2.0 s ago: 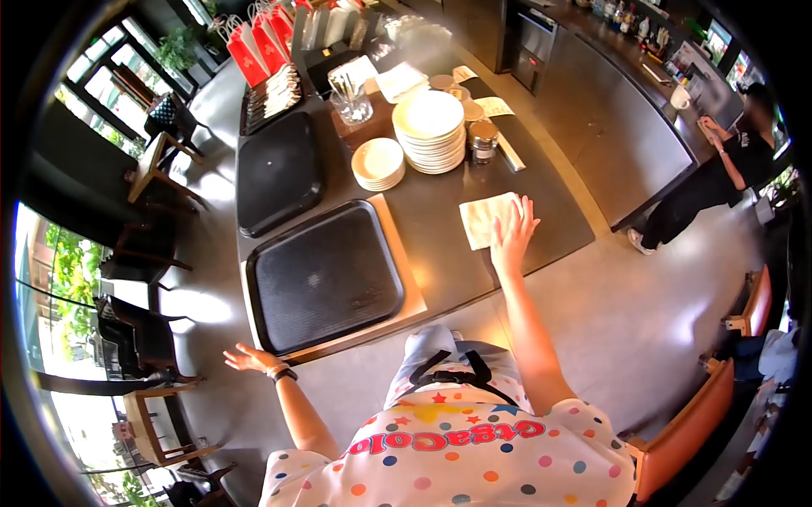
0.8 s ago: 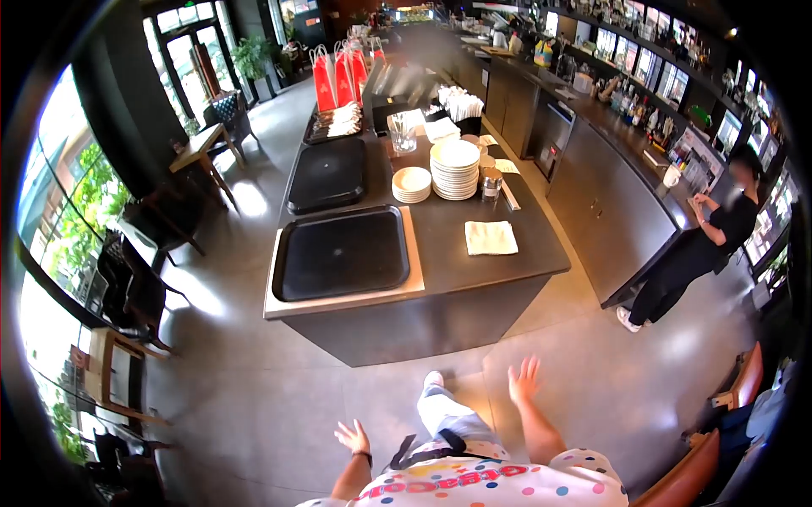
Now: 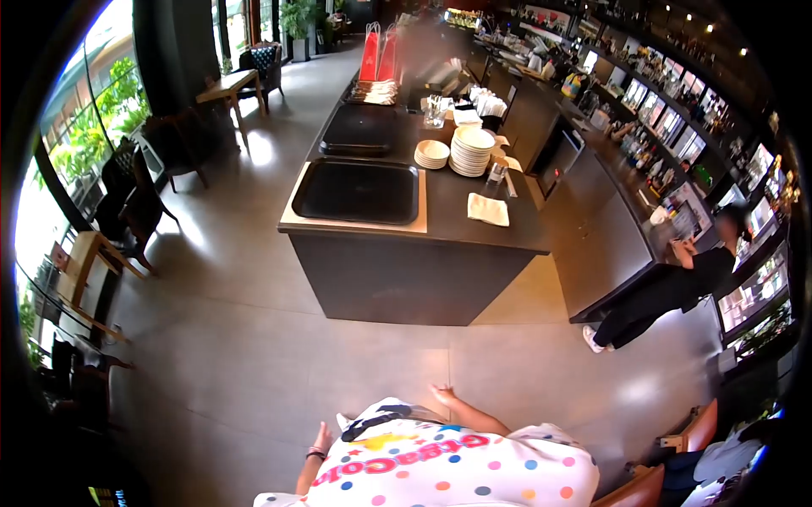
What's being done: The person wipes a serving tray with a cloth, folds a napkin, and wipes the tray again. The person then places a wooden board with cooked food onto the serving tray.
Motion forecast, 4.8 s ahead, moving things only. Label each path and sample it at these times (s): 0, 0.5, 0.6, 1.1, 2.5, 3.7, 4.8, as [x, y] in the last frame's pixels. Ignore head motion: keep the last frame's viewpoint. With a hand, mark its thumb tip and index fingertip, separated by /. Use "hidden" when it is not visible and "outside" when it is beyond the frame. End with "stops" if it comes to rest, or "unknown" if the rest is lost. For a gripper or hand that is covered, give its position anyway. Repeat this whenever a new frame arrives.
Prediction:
black serving tray: [357, 191] [357, 191] [357, 191] [358, 195] [275, 135] [360, 127] [364, 131]
left hand: [321, 418]/[330, 426] [309, 415]/[320, 423] [305, 411]/[316, 420] [255, 309]/[261, 319] [246, 116]/[247, 114] [353, 101]/[356, 101] [254, 169]/[248, 175]
right hand: [431, 384]/[435, 384] [413, 348]/[415, 353] [413, 310]/[411, 313] [412, 210]/[419, 215] [309, 142]/[309, 145] [366, 140]/[377, 145] [336, 100]/[348, 98]

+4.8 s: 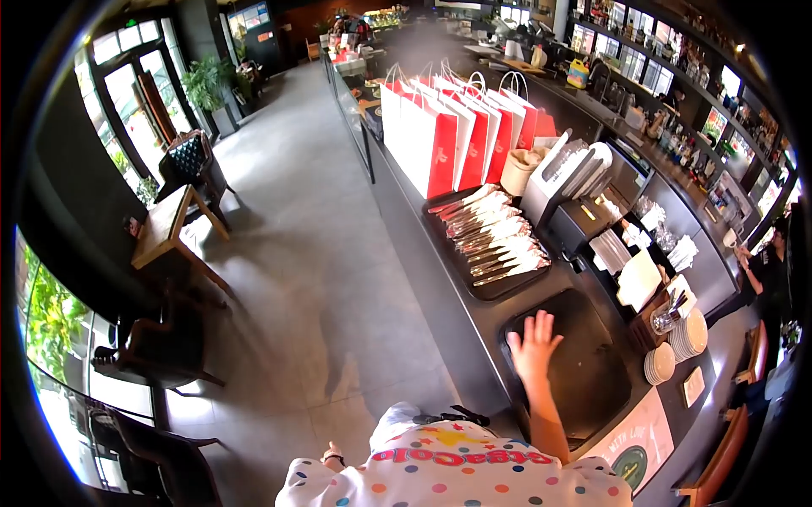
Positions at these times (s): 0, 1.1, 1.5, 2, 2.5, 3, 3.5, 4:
left hand: [354, 442]/[343, 446] [349, 398]/[347, 399] [345, 390]/[344, 392] [347, 395]/[347, 397] [348, 405]/[348, 404] [366, 458]/[365, 455] [378, 496]/[378, 490] [374, 496]/[374, 494]
right hand: [512, 337]/[530, 322] [469, 372]/[474, 364] [468, 366]/[474, 362] [467, 369]/[472, 366] [466, 374]/[473, 368] [459, 464]/[460, 462] outside outside

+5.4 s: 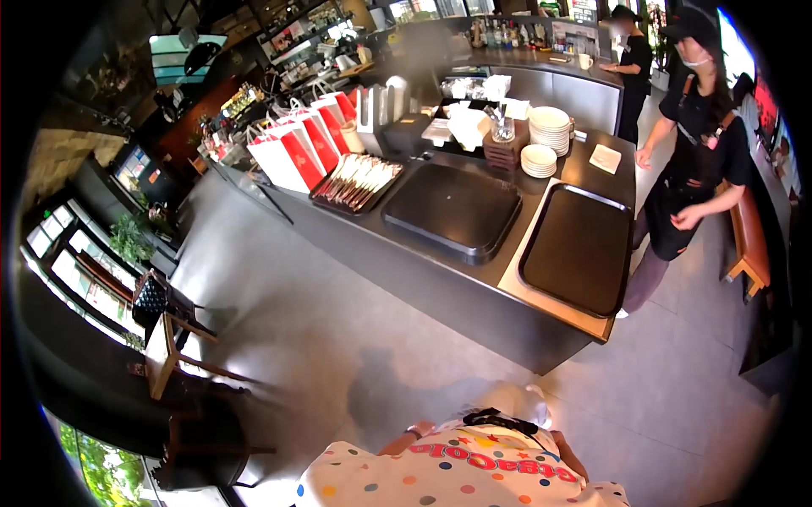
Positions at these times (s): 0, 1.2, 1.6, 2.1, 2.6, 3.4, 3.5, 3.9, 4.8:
black serving tray: [576, 248] [554, 269] [552, 271] [552, 271] [554, 269] [556, 265] stops
folded beige cloth: [605, 158] [605, 158] [605, 158] [602, 154] [586, 210] [553, 262] [547, 254] [560, 195] [607, 182]
left hand: [436, 427]/[432, 427] [530, 319]/[543, 319] [536, 323]/[550, 322] [552, 315]/[539, 326] [560, 301]/[545, 306] [564, 297]/[552, 297] [564, 297]/[551, 298] [561, 298]/[549, 300] [557, 302]/[544, 303]
right hand: [540, 436]/[543, 436] [647, 387]/[645, 389] [654, 254]/[653, 259] [605, 163]/[608, 158] [583, 230]/[577, 227] [567, 284]/[549, 276] [560, 275]/[543, 268] [563, 210]/[550, 203] [609, 158]/[600, 170]

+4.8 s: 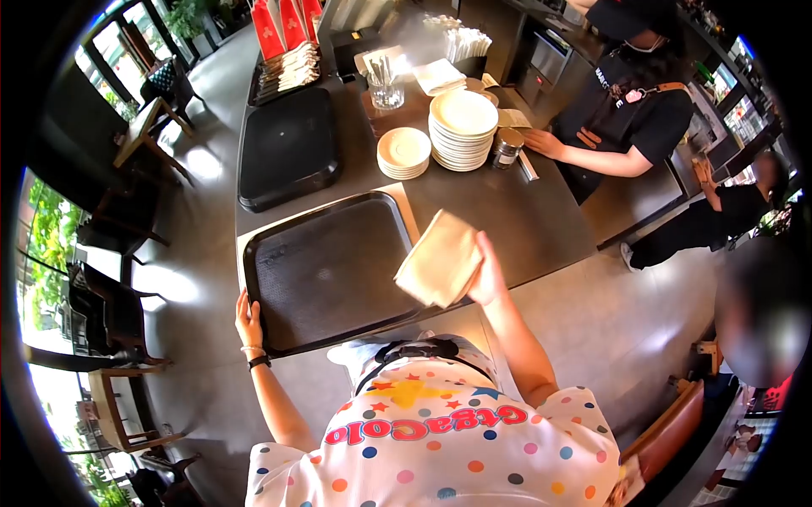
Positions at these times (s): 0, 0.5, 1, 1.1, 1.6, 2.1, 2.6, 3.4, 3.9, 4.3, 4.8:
black serving tray: [332, 271] [334, 272] [333, 269] [331, 270] [326, 274] [329, 288] [336, 295] stops
folded beige cloth: [440, 259] [460, 243] [447, 252] stops
left hand: [255, 302]/[247, 291] [255, 300]/[246, 289] [256, 298]/[247, 287] [256, 299]/[248, 289] [256, 308]/[247, 291] [249, 318]/[240, 300] [250, 326]/[235, 308] [247, 348]/[228, 330] [245, 353]/[229, 336] stops
right hand: [481, 235]/[450, 235] [471, 236]/[490, 216] [393, 257]/[402, 239] [390, 264]/[402, 246] [385, 286]/[388, 278] [336, 341]/[340, 320] [324, 375]/[330, 352] [385, 451]/[397, 440] [391, 452]/[400, 442] [419, 427]/[423, 417] [597, 364]/[600, 364]

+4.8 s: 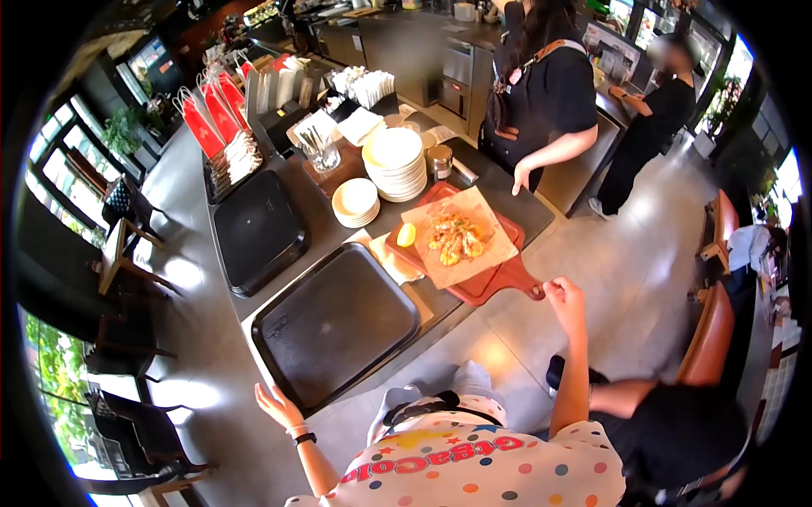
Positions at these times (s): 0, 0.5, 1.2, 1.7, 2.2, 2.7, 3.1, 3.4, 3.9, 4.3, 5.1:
left hand: [272, 388]/[258, 384] [314, 371]/[297, 367] [317, 373]/[302, 369] [320, 363]/[305, 358] [326, 378]/[311, 374] [343, 368]/[328, 362] [357, 357]/[342, 351] [371, 347]/[355, 340] [383, 346]/[368, 339] [426, 331]/[414, 321] [429, 313]/[424, 303]
right hand: [545, 288]/[551, 288] [545, 266]/[549, 272] [529, 270]/[520, 285] [528, 271]/[519, 289] [518, 268]/[511, 287] [517, 280]/[513, 288] [520, 283]/[516, 288] [522, 286]/[518, 286] [522, 289]/[522, 289] [522, 296]/[521, 294] [526, 300]/[521, 297]

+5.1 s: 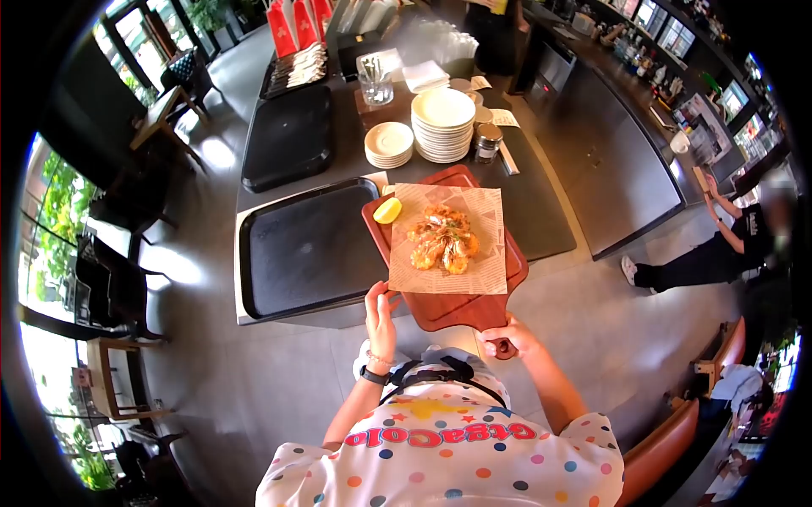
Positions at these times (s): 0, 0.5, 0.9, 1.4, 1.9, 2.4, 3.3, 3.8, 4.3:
black serving tray: [317, 248] [317, 248] [317, 248] [317, 248] [317, 248] [317, 248] [403, 255] [411, 254] [427, 245]
left hand: [380, 296]/[383, 282] [398, 303]/[395, 289] [407, 311]/[391, 291] [409, 312]/[391, 291] [390, 313]/[381, 298] [317, 325]/[306, 315] [320, 289]/[312, 293] [328, 290]/[322, 290] [343, 283]/[344, 286]
right hand: [485, 335]/[484, 328] [486, 335]/[484, 329] [482, 338]/[481, 333] [484, 338]/[482, 331] [488, 341]/[483, 335] [487, 339]/[481, 333] [472, 337]/[469, 338] [464, 339]/[462, 341] [471, 336]/[469, 342]

